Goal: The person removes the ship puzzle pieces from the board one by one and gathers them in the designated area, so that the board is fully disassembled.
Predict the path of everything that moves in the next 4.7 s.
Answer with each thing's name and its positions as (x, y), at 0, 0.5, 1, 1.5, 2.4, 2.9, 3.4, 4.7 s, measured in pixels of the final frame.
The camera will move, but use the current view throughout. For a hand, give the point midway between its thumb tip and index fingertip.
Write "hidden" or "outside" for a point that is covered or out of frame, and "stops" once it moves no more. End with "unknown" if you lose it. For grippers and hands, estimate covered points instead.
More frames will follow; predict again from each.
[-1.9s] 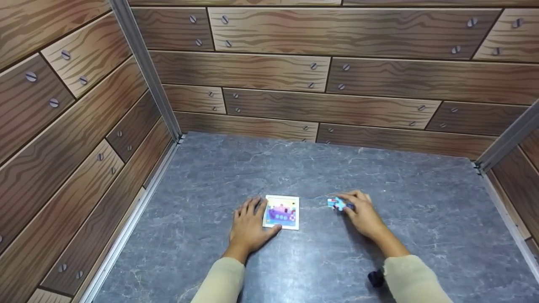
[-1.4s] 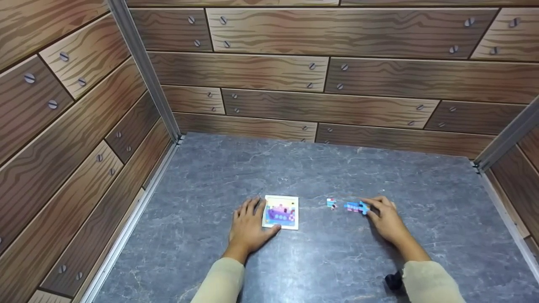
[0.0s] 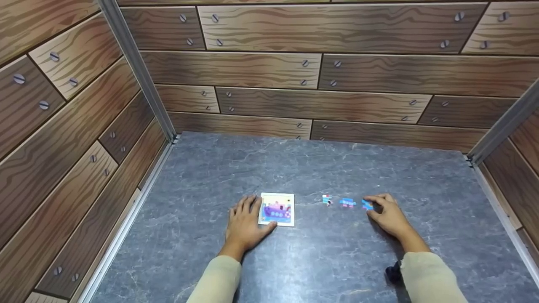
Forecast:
right hand: (370, 207) (373, 199) (339, 188) (298, 196) (280, 209) stops

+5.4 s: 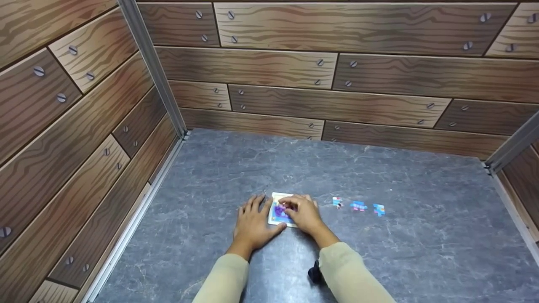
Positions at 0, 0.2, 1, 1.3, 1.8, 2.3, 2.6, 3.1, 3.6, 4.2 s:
purple and teal puzzle piece: (279, 208) (278, 207) (278, 208) (278, 208) (285, 205) (305, 207) (320, 209) (337, 218) stops
right hand: (289, 208) (287, 208) (288, 208) (288, 206) (295, 203) (314, 206) (330, 209) (345, 218) (346, 218) (344, 223)

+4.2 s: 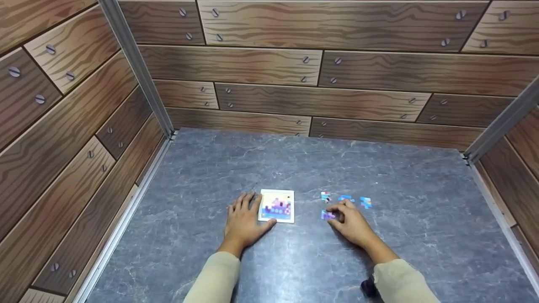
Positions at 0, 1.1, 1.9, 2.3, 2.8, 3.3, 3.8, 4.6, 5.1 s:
pink cross-shaped puzzle piece: (276, 205) (276, 205) (276, 205) (276, 205) (277, 204) (277, 204) (278, 203) (285, 203) (311, 207)
right hand: (333, 217) (298, 205) (286, 205) (286, 206) (285, 206) (286, 205) (286, 205) (294, 204) (319, 208)

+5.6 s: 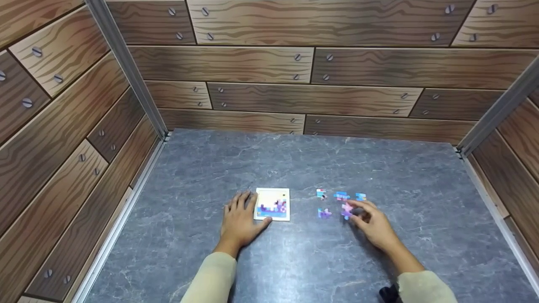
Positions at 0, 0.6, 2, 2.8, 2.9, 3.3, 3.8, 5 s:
right hand: (353, 211) (358, 214) (349, 215) (348, 216) (348, 216) (348, 204) (310, 202) (288, 207)

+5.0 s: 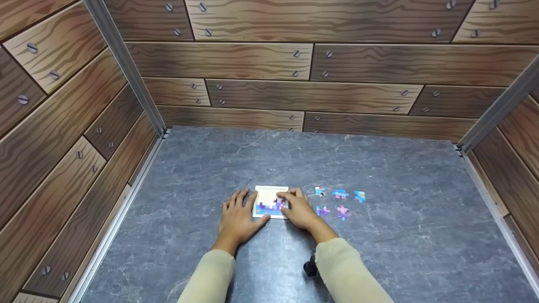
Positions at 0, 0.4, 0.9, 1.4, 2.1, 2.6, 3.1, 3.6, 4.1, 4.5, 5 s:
purple puzzle piece with dark spot: (280, 203) (280, 203) (279, 201) (280, 202) (281, 203) (282, 204) (285, 204) (305, 204) (339, 213) (360, 213) (362, 216)
right hand: (287, 205) (286, 206) (287, 206) (287, 205) (288, 206) (290, 206) (293, 205) (312, 207) (344, 215) (364, 214) (365, 216)

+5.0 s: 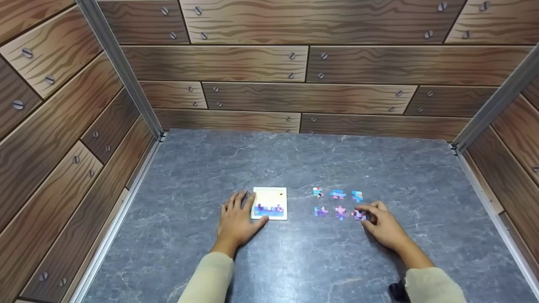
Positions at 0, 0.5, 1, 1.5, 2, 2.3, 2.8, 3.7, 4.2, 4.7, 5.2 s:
right hand: (363, 216) (364, 216) (363, 216) (366, 211) (335, 196) (297, 199) (274, 203) (271, 209) stops

